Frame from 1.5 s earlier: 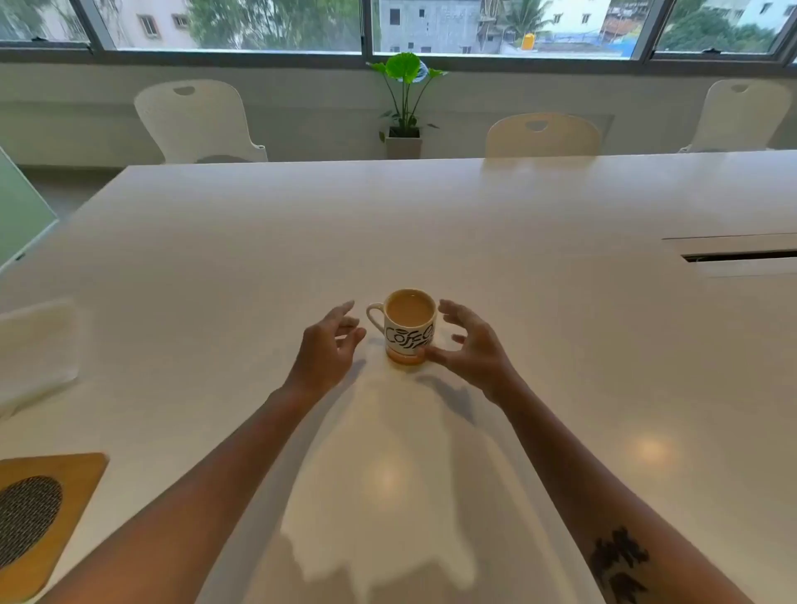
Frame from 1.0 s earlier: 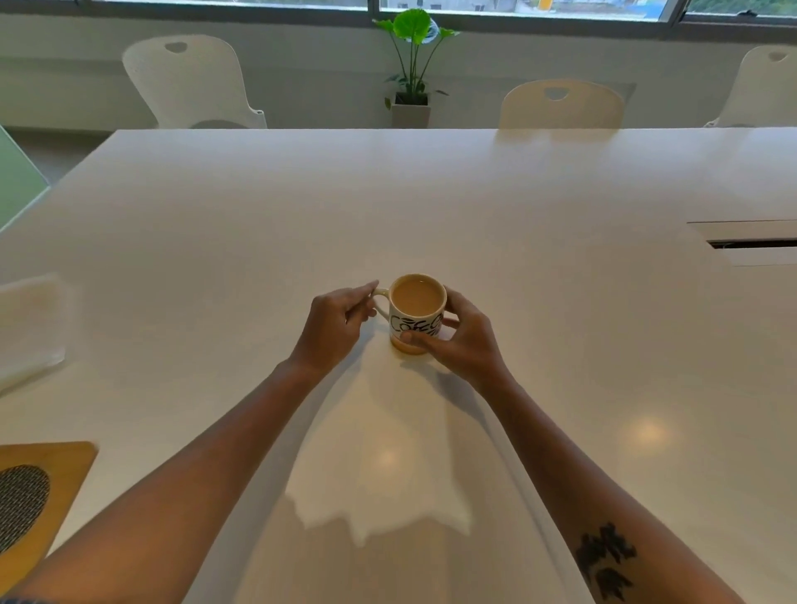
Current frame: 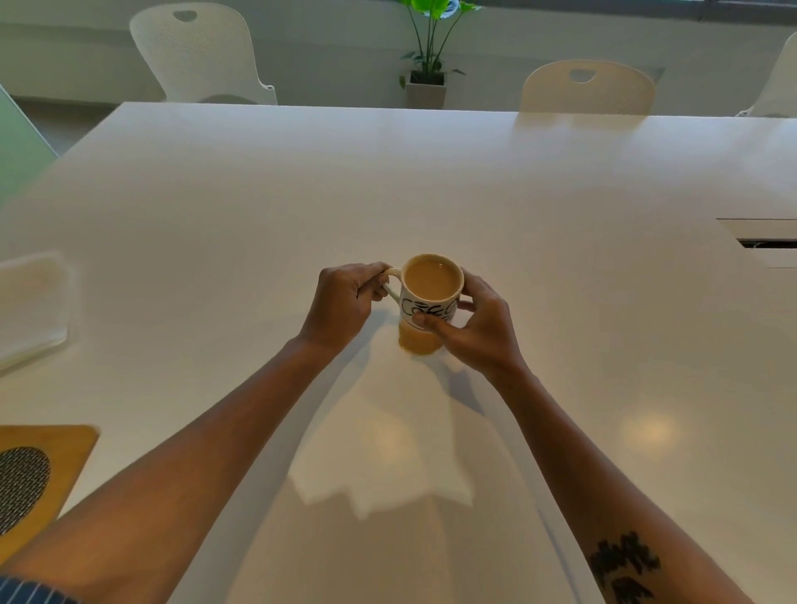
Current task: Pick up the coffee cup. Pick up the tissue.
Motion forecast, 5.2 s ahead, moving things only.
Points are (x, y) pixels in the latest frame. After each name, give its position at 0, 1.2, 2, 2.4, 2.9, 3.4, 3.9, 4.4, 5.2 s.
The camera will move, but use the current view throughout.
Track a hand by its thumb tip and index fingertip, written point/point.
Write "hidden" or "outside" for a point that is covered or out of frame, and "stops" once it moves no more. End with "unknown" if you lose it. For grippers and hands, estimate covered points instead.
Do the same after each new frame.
white and orange coffee mug: (430, 294) (537, 299) (541, 309) (540, 315) stops
left hand: (381, 276)/(388, 264) (491, 273)/(500, 268) (503, 286)/(507, 278) (503, 294)/(506, 283) (504, 297)/(507, 285) (525, 297)/(491, 251) (425, 257)/(400, 193) (202, 271)/(179, 218) outside
right hand: (416, 314)/(443, 266) (529, 318)/(557, 270) (541, 330)/(564, 280) (538, 338)/(564, 289) (538, 341)/(563, 291) (589, 310)/(611, 262) (507, 264)/(543, 197) (300, 269)/(322, 206) (33, 326)/(36, 271)

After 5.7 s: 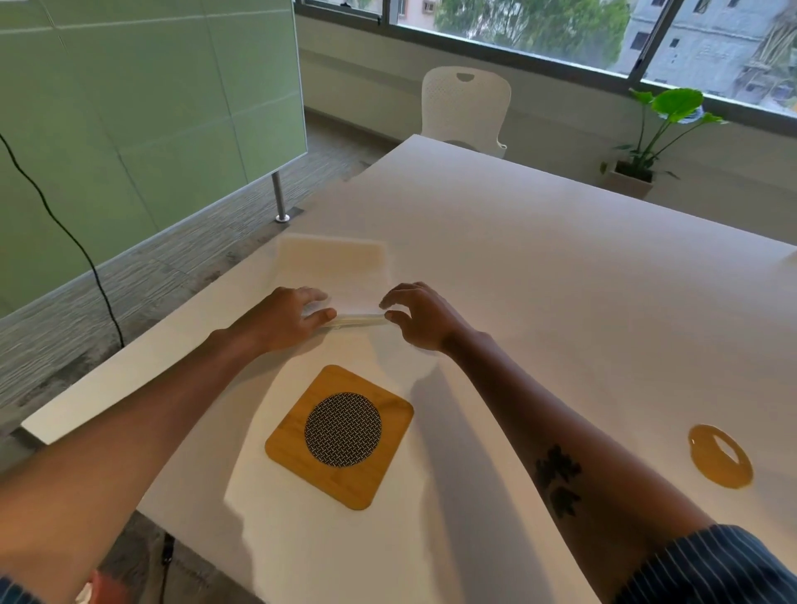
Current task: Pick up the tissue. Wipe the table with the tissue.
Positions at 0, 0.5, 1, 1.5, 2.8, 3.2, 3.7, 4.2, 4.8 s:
white paper tissue: (334, 276) (337, 272) (350, 267) (409, 238) (642, 400) (686, 457) (728, 495) (764, 514) outside
left hand: (333, 315)/(325, 298) (337, 300)/(329, 285) (340, 271)/(329, 255) (400, 220)/(398, 236) (714, 397)/(683, 384) (757, 457)/(735, 447) (782, 499)/(760, 480) outside/(790, 459) outside
right hand: (390, 311)/(383, 308) (396, 285)/(388, 291) (400, 242)/(392, 246) (501, 239)/(507, 232) (750, 416)/(677, 394) outside/(730, 435) outside/(777, 487) outside outside

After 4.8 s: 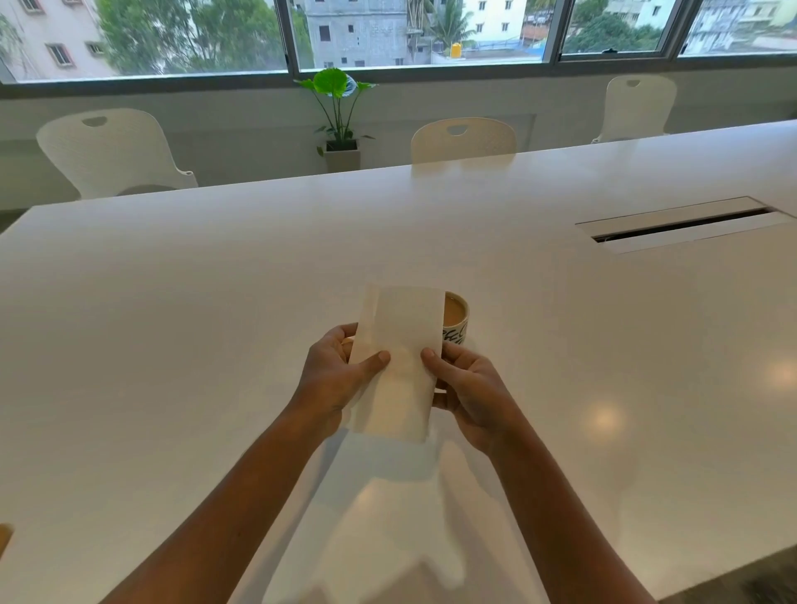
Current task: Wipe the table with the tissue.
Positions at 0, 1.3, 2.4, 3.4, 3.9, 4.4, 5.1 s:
white and orange coffee mug: (455, 320) (432, 331) (428, 318) (438, 285) (436, 284) (429, 280) (424, 277)
white paper tissue: (397, 362) (554, 337) (548, 345) (434, 327) (429, 329) (429, 330) (440, 336)
left hand: (391, 351)/(367, 325) (465, 339)/(435, 298) (466, 322)/(434, 283) (485, 281)/(441, 245) (478, 277)/(435, 241) (469, 274)/(425, 239) (466, 271)/(420, 236)
right hand: (425, 351)/(414, 344) (576, 335)/(566, 335) (573, 345)/(559, 345) (467, 319)/(456, 300) (466, 322)/(454, 304) (466, 332)/(454, 313) (479, 337)/(468, 316)

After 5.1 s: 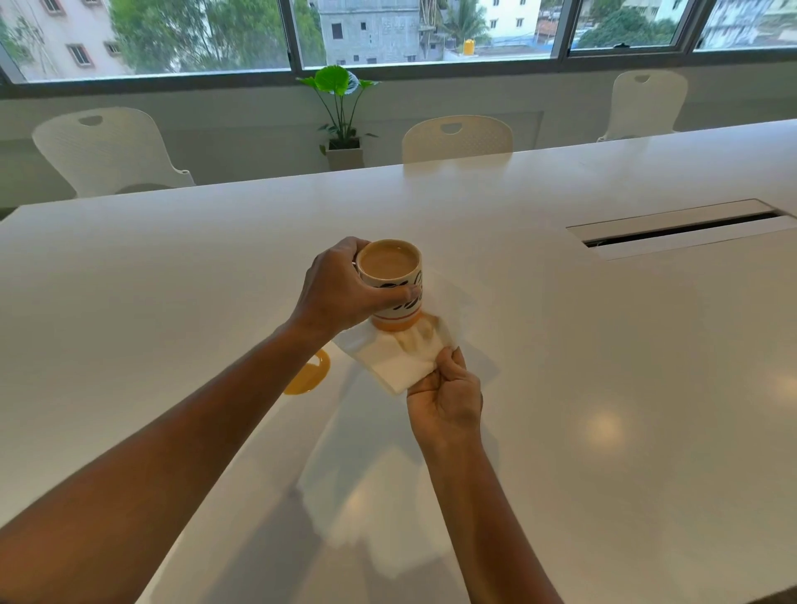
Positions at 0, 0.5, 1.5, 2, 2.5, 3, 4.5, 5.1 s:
white and orange coffee mug: (391, 285) (387, 285) (395, 283) (399, 281) (393, 279) (378, 274) (365, 280) (376, 292)
white paper tissue: (401, 349) (432, 356) (425, 348) (396, 338) (379, 335) (385, 338) (386, 355) (383, 496)
left hand: (417, 283)/(377, 243) (411, 285)/(373, 242) (418, 282)/(378, 241) (422, 280)/(381, 240) (413, 273)/(374, 237) (401, 270)/(362, 235) (387, 277)/(348, 243) (401, 290)/(362, 256)
right hand: (441, 351)/(431, 328) (464, 365)/(460, 338) (441, 337)/(448, 322) (432, 321)/(419, 299) (413, 320)/(400, 304) (412, 328)/(397, 313) (404, 384)/(374, 381) (412, 456)/(389, 472)

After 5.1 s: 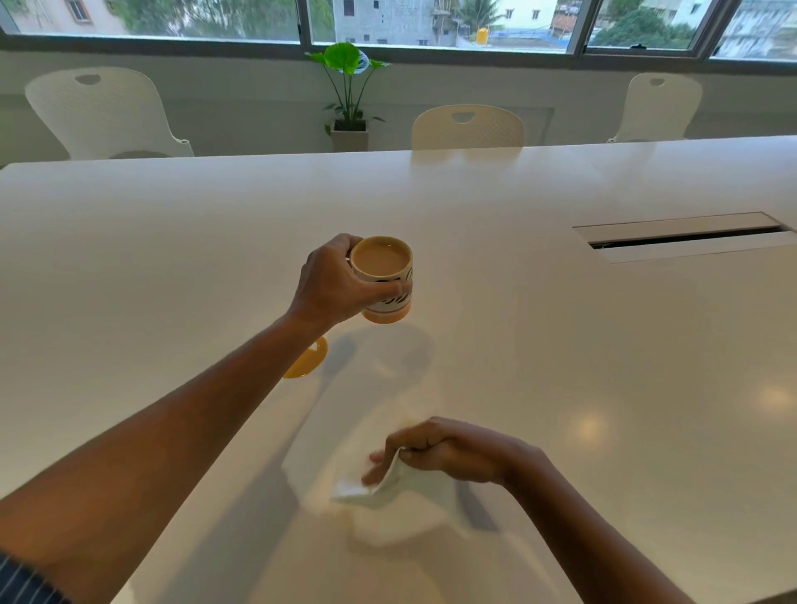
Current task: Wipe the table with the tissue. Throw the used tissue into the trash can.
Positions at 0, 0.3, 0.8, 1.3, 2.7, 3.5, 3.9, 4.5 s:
white and orange coffee mug: (382, 279) (392, 294) (404, 308) (405, 317) (394, 311) stops
white paper tissue: (376, 484) (454, 506) (541, 427) (537, 430) (331, 431) (287, 304) (285, 292) (285, 288)
left hand: (409, 278)/(369, 240) (419, 299)/(381, 262) (430, 315)/(393, 278) (436, 324)/(397, 289) (290, 408)/(302, 396) (252, 292)/(261, 277) (242, 269)/(268, 269) (278, 282)/(290, 281)
right hand: (408, 446)/(384, 461) (467, 451)/(450, 463) (578, 423)/(551, 400) (580, 426)/(551, 404) (376, 409)/(353, 400) (334, 309)/(294, 279) (316, 283)/(298, 283) (316, 308)/(296, 276)

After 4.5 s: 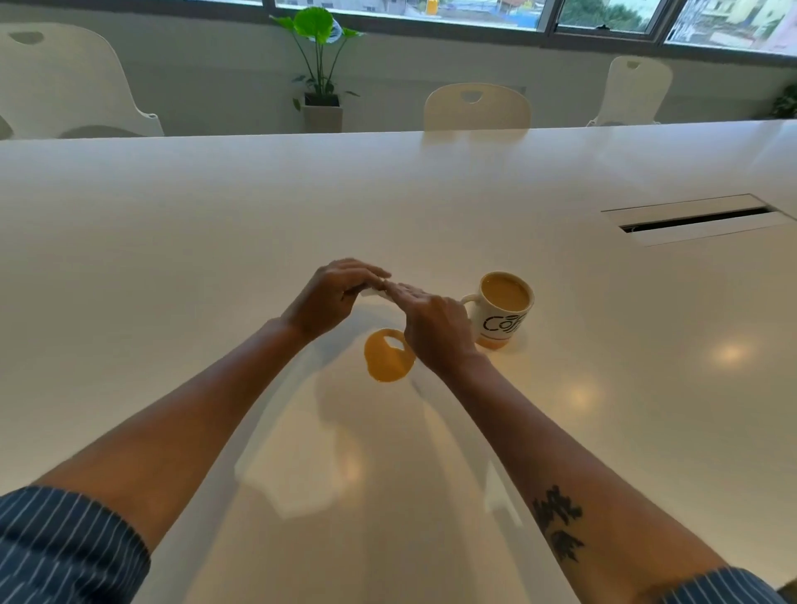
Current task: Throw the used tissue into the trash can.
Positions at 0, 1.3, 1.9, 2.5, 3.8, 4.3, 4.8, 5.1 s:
white paper tissue: (377, 289) (391, 344) (388, 354) (388, 374) (391, 405) (392, 406) (394, 404) (397, 390)
left hand: (371, 283)/(382, 280) (363, 352)/(381, 345) (362, 366)/(379, 356) (360, 384)/(379, 375) (365, 422)/(392, 407) (356, 427)/(392, 399) (345, 426)/(391, 397) (356, 404)/(377, 384)
right hand: (412, 308)/(390, 275) (429, 360)/(389, 343) (437, 374)/(389, 356) (439, 389)/(388, 375) (448, 422)/(388, 400) (446, 425)/(391, 398) (451, 414)/(389, 396) (454, 377)/(400, 373)

